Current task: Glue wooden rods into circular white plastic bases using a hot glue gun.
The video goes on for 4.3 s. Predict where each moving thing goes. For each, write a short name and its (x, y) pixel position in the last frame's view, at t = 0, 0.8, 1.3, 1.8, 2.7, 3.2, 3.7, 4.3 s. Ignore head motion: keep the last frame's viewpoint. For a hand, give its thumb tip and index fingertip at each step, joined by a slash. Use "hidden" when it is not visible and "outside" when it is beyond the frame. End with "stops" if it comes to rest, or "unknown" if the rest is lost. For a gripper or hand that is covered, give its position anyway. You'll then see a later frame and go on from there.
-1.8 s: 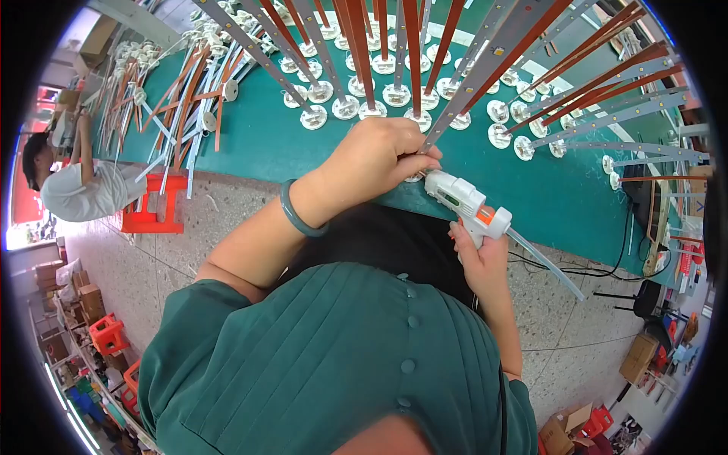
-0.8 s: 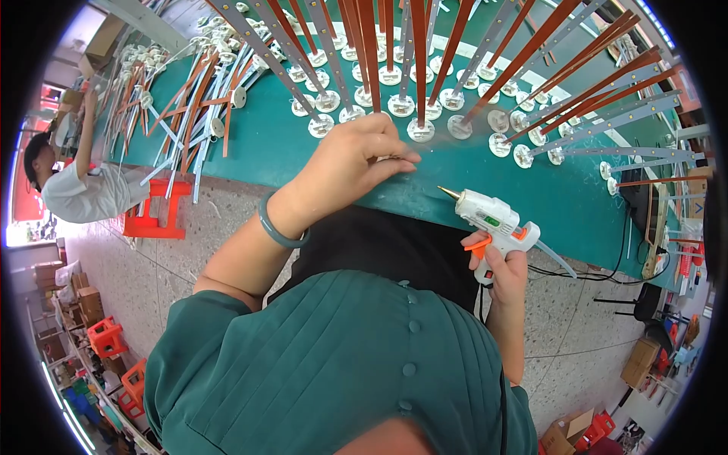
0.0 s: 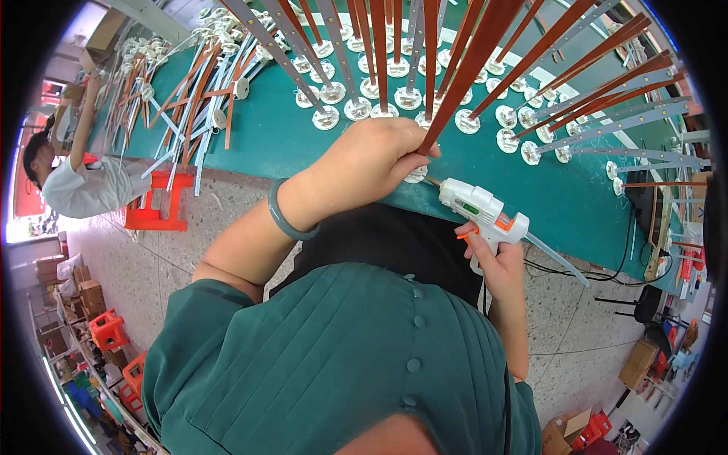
white hot glue gun: (487, 216) (476, 203) (488, 195) (525, 186) (531, 193) stops
brown and white strip on round white base: (461, 82) (456, 94) (453, 102) (508, 85) (685, 236) (669, 212) (666, 217) (666, 217)
right hand: (473, 234)/(469, 217) (463, 224)/(463, 213) (479, 215)/(474, 208) (532, 215)/(547, 204) (644, 212)/(642, 213) (640, 209)/(646, 207) (621, 237)/(629, 226) (463, 247)/(471, 185)

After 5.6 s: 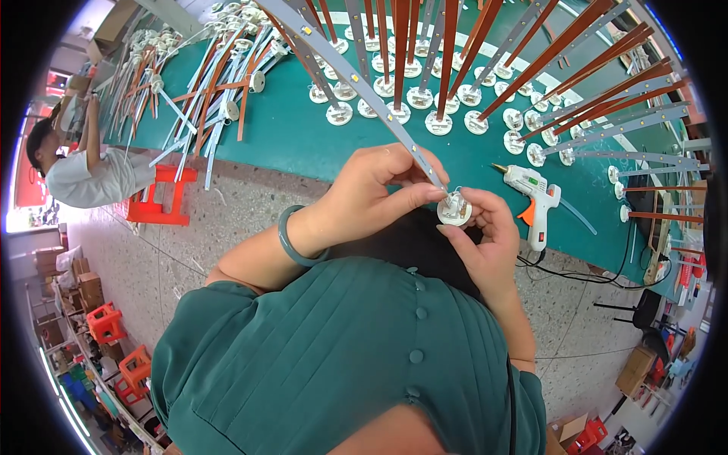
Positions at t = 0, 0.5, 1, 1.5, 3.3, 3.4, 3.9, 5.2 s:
white hot glue gun: (535, 192) (535, 192) (535, 192) (536, 191) (473, 207) (473, 207) (484, 208) (491, 185)
brown and white strip on round white base: (366, 93) (353, 116) (368, 114) (437, 96) (469, 113) (466, 114) (473, 91) (372, 88)
left hand: (434, 191)/(439, 179) (428, 192)/(437, 183) (430, 194)/(438, 188) (424, 154)/(421, 150) (426, 160)/(425, 153) (426, 159)/(425, 152) (418, 156)/(437, 147) (403, 159)/(421, 154)
right hand: (443, 230)/(460, 194) (444, 230)/(464, 211) (461, 226)/(471, 214) (524, 224)/(548, 215) (459, 232)/(464, 226) (460, 232)/(465, 226) (469, 235)/(475, 211) (492, 210)/(504, 204)

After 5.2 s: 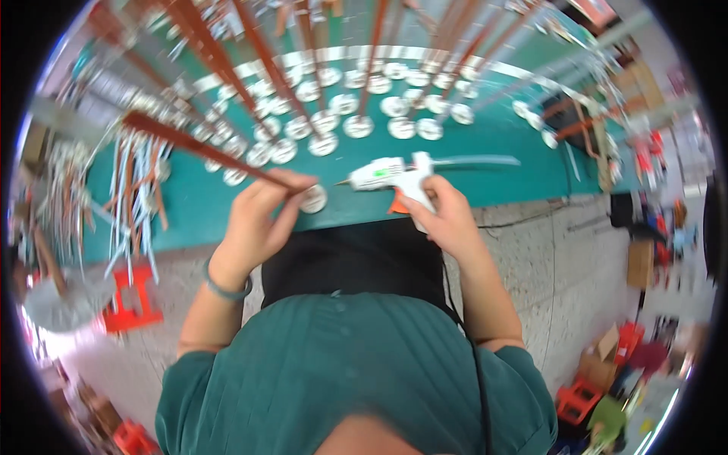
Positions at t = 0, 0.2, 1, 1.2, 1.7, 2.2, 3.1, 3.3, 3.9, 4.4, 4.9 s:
brown and white strip on round white base: (218, 156) (300, 108) (601, 132) (595, 130) (590, 135) (577, 149) stops
brown and white strip on round white base: hidden hidden (103, 214) (103, 214) (117, 202) (100, 215) (113, 206) (201, 158) (240, 141) (285, 117) (292, 105)
left hand: (298, 192)/(310, 181) (333, 197)/(351, 181) (329, 214)/(338, 188) (204, 189)/(195, 173) (109, 201)/(109, 194) (94, 203)/(93, 192) (131, 192)/(138, 167) (201, 170)/(214, 147) (289, 212)/(290, 194) (305, 236)/(313, 199) (309, 246)/(322, 206)
right hand: (408, 200)/(419, 190) (414, 199)/(431, 176) (559, 140)/(558, 145) (560, 141)/(561, 143) (517, 166)/(523, 152) (490, 159)/(493, 151) (336, 239)/(317, 177) (328, 235)/(315, 188) (340, 208)/(309, 210) (348, 204)/(313, 214) (347, 209)/(312, 222)

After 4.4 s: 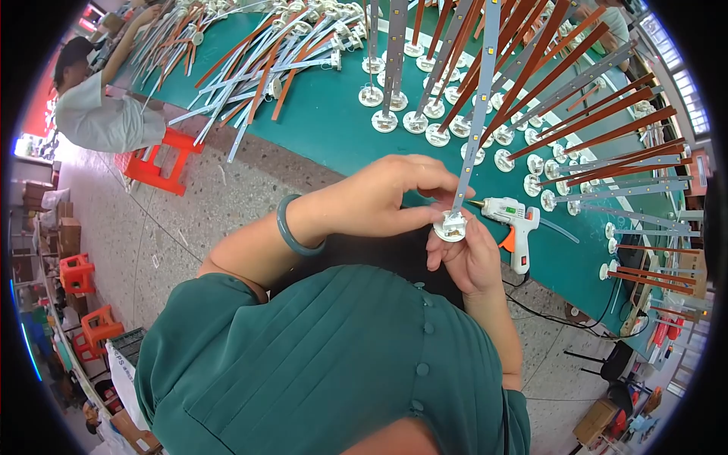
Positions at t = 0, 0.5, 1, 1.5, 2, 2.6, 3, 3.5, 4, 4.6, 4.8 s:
brown and white strip on round white base: (479, 114) (489, 110) (479, 108) (491, 108) (488, 98) (308, 64) (276, 58) (286, 52) (290, 63) (193, 133) (172, 129)
left hand: (439, 218)/(469, 194) (430, 228)/(466, 204) (431, 227)/(462, 204) (432, 228)/(462, 201) (432, 223)/(462, 198) (373, 151)/(378, 145) (322, 100)/(323, 95) (317, 95)/(316, 95) (309, 96)/(313, 91) (252, 74)/(257, 60) (225, 75)/(229, 61)

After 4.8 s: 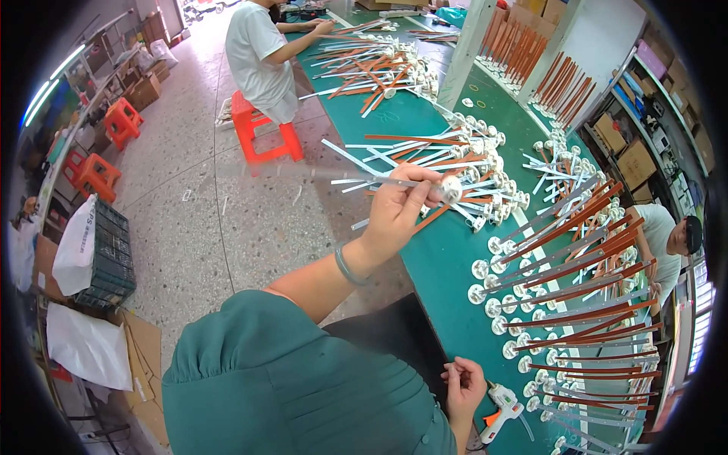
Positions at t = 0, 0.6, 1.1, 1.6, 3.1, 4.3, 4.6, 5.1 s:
white hot glue gun: (505, 406) (505, 406) (505, 406) (505, 406) (514, 410) (479, 377) (486, 384) (481, 387)
brown and white strip on round white base: (358, 179) (522, 248) (523, 247) (521, 247) (536, 311) (546, 323) (528, 296) (542, 328)
left hand: (427, 185)/(437, 177) (459, 298)/(464, 295) (462, 299)/(459, 296) (460, 296)/(464, 294) (482, 335)/(485, 330) (481, 335)/(485, 332) (479, 334)/(484, 333) (476, 340)/(490, 343)

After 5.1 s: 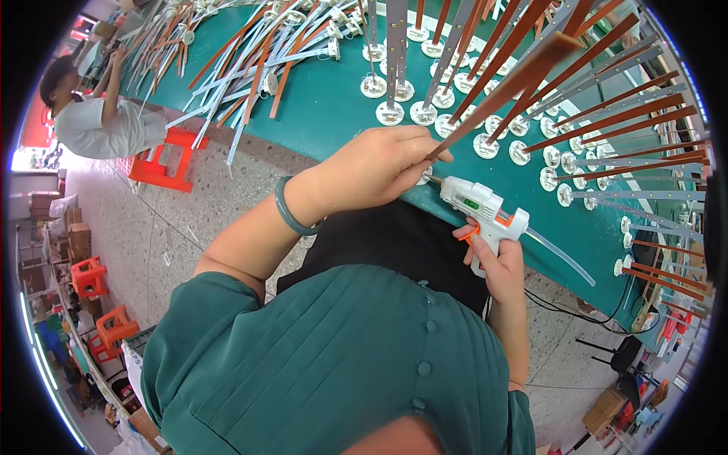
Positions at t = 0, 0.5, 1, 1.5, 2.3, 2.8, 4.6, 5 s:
white hot glue gun: (485, 213) (481, 204) (503, 201) (524, 197) stops
brown and white strip on round white base: (497, 100) (509, 110) (364, 92) (462, 165) (658, 293) hidden hidden hidden
left hand: (423, 167)/(443, 159) (420, 168)/(442, 162) (410, 169)/(435, 167) (502, 230)/(516, 227) (447, 208)/(443, 202) (233, 24)/(230, 17) (283, 33)/(260, 32) (281, 35)/(259, 32)
right hand: (474, 237)/(468, 217) (472, 227)/(465, 216) (506, 218)/(493, 213) (510, 245)/(524, 233) (631, 283)/(625, 289) (603, 297)/(608, 306) (509, 215)/(517, 217) (495, 211)/(502, 214)

